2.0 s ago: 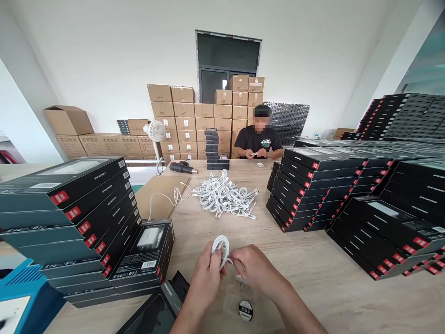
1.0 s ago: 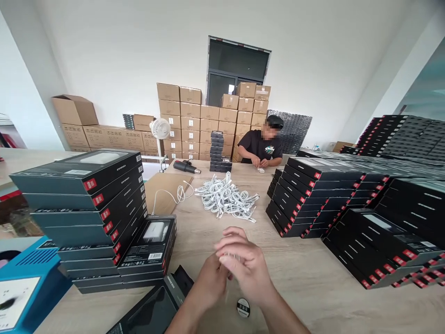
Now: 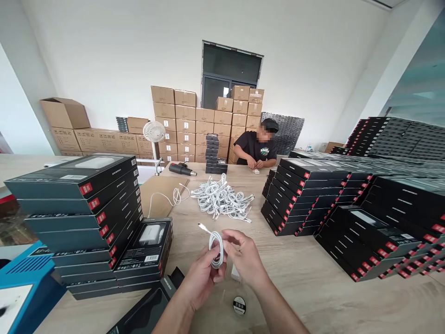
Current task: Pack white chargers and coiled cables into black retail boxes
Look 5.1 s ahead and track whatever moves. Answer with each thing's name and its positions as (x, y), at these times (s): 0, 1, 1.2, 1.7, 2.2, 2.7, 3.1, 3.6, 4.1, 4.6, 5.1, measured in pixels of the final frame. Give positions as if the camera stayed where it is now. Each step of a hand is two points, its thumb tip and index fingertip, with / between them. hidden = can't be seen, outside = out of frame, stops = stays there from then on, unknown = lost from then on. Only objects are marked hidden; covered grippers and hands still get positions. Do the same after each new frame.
coiled white cable: (216, 250) (216, 249) (223, 253) (222, 249) (226, 251) (237, 251) (218, 237) (222, 238) (223, 240) (227, 247) (229, 250)
left hand: (223, 245)/(223, 250) (223, 245)/(222, 246) (228, 248)/(228, 251) (226, 244)/(228, 253) (227, 249)/(228, 251) (234, 257)/(237, 260) (226, 246)/(230, 247) (229, 248)/(234, 245) (229, 248)/(237, 250) (232, 257)/(239, 266) (233, 261)/(237, 276)
right hand: (223, 243)/(217, 236) (222, 242)/(217, 241) (220, 235)/(219, 243) (230, 228)/(222, 234) (233, 230)/(231, 244) (238, 221)/(240, 238) (232, 235)/(232, 241) (230, 250)/(223, 249) (228, 244)/(231, 248) (231, 244)/(230, 256) (229, 239)/(231, 247)

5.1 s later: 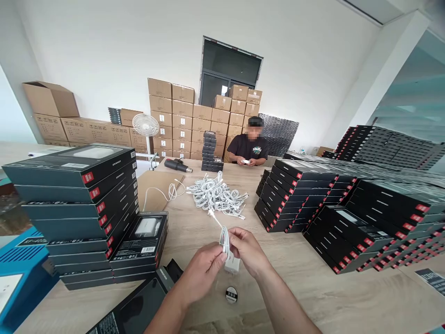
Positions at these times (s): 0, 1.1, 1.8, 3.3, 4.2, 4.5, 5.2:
coiled white cable: (225, 243) (226, 249) (224, 245) (238, 258) (231, 263) (233, 260) (236, 271)
white charger in clear tray: (232, 277) (232, 277) (232, 277) (231, 245) (224, 249) (225, 245) (231, 255)
left hand: (229, 253)/(232, 267) (227, 249)/(228, 242) (228, 247)/(228, 244) (235, 251)/(228, 251) (231, 257)/(231, 242) (229, 247)/(230, 236) (238, 260)/(233, 237)
right hand: (226, 232)/(227, 241) (227, 234)/(231, 236) (226, 236)/(225, 233) (248, 259)/(243, 240) (251, 253)/(244, 245) (259, 254)/(256, 255) (245, 243)/(237, 235)

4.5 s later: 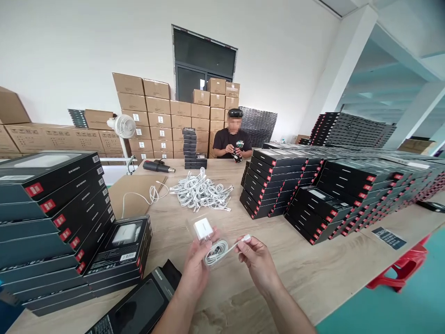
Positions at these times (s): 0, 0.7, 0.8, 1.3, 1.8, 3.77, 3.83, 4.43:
coiled white cable: (216, 252) (220, 262) (219, 264) (217, 265) (212, 261) (223, 260) (220, 257) (208, 256)
white charger in clear tray: (208, 239) (214, 247) (214, 249) (212, 250) (206, 248) (231, 251) (229, 249) (223, 247)
black retail box: (136, 305) (136, 305) (136, 305) (136, 305) (136, 305) (151, 307) (151, 304) (186, 278)
left hand: (211, 240)/(213, 230) (220, 251)/(215, 230) (220, 252)/(216, 232) (214, 255)/(212, 228) (209, 254)/(206, 227) (165, 312)/(169, 274) (166, 312)/(171, 275) (191, 285)/(191, 238)
right hand: (240, 242)/(238, 244) (228, 234)/(220, 228) (227, 235)/(219, 230) (226, 239)/(215, 232) (221, 241)/(211, 229) (246, 241)/(247, 233) (245, 241)/(247, 233) (242, 246)/(240, 235)

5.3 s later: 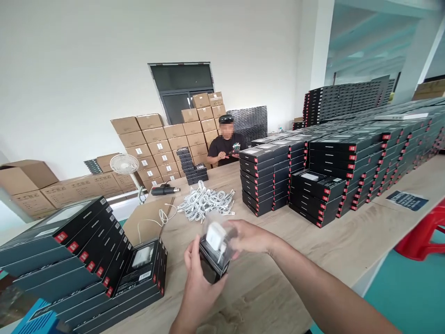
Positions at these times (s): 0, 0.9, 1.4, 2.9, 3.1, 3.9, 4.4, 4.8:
white charger in clear tray: (216, 241) (210, 271) (211, 271) hidden hidden hidden hidden hidden
black retail box: (213, 262) (208, 268) (210, 272) (133, 262) stops
black retail box: (314, 180) (314, 180) (314, 180) (314, 180) (314, 180) (298, 201) (219, 274) (210, 267)
white charger in clear tray: hidden hidden hidden hidden hidden (292, 196) (217, 269) hidden
left hand: (222, 271)/(199, 236) (198, 265)/(201, 257) (196, 266)/(202, 261) (145, 310)/(162, 290) (144, 286)/(154, 280) unknown
right hand: (226, 253)/(214, 237) (222, 254)/(219, 251) (218, 253)/(216, 254) (170, 246)/(176, 239) (187, 249)/(191, 242) (294, 219)/(286, 209) (230, 274)/(229, 252) (228, 265)/(223, 253)

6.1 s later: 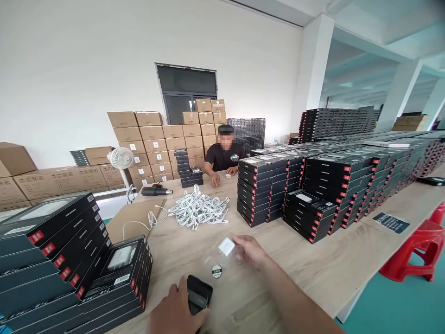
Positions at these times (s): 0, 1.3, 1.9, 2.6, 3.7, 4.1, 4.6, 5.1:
white charger in clear tray: (222, 257) hidden (228, 276) stops
coiled white cable: hidden (181, 252) (183, 247) (184, 249) (180, 247) (179, 250) (176, 253) (166, 255)
left hand: (200, 308)/(186, 278) (183, 248)/(190, 260) (179, 254)/(188, 263) (183, 256)/(178, 254) (175, 252)/(180, 269) (173, 252)/(180, 259) (172, 253)/(182, 257) (172, 251)/(171, 266)
right hand: (232, 236)/(233, 245) (192, 257)/(187, 255) (185, 236)/(182, 239) (186, 235)/(186, 238) (189, 239)/(190, 246) (183, 237)/(185, 247) (178, 240)/(180, 252) (177, 249)/(167, 250)

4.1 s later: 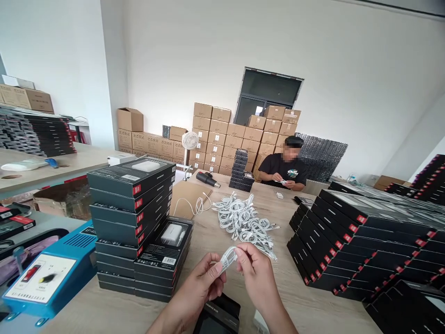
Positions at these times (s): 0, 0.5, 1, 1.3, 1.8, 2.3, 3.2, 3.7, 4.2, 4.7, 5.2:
black retail box: (218, 318) (218, 318) (218, 318) (218, 318) (218, 318) (218, 318) (218, 318) outside (205, 261) (208, 257) (208, 257)
white charger in clear tray: (261, 325) (261, 325) (261, 325) (261, 325) (261, 325) (261, 325) (261, 325) (261, 325) (261, 325) (276, 304) (251, 286)
coiled white cable: (228, 259) (225, 262) (214, 257) (217, 264) (214, 258) (215, 260) (219, 266) (264, 281) outside (303, 333) (259, 315)
left hand: (224, 260)/(225, 270) (224, 262)/(229, 271) (222, 258)/(215, 273) (221, 266)/(216, 278) (217, 253)/(214, 268) (219, 254)/(217, 265) (225, 264)/(221, 280) (242, 291)/(244, 306) (247, 285)/(251, 266) (293, 317)/(287, 311) (271, 307)/(260, 283)
right hand: (237, 247)/(234, 259) (233, 249)/(227, 261) (227, 258)/(216, 250) (227, 255)/(230, 241) (221, 257)/(231, 232) (228, 274)/(223, 292) (237, 257)/(234, 250) (274, 249)/(266, 253) (326, 330)/outside (328, 312)/(299, 302) (267, 310)/(275, 277)

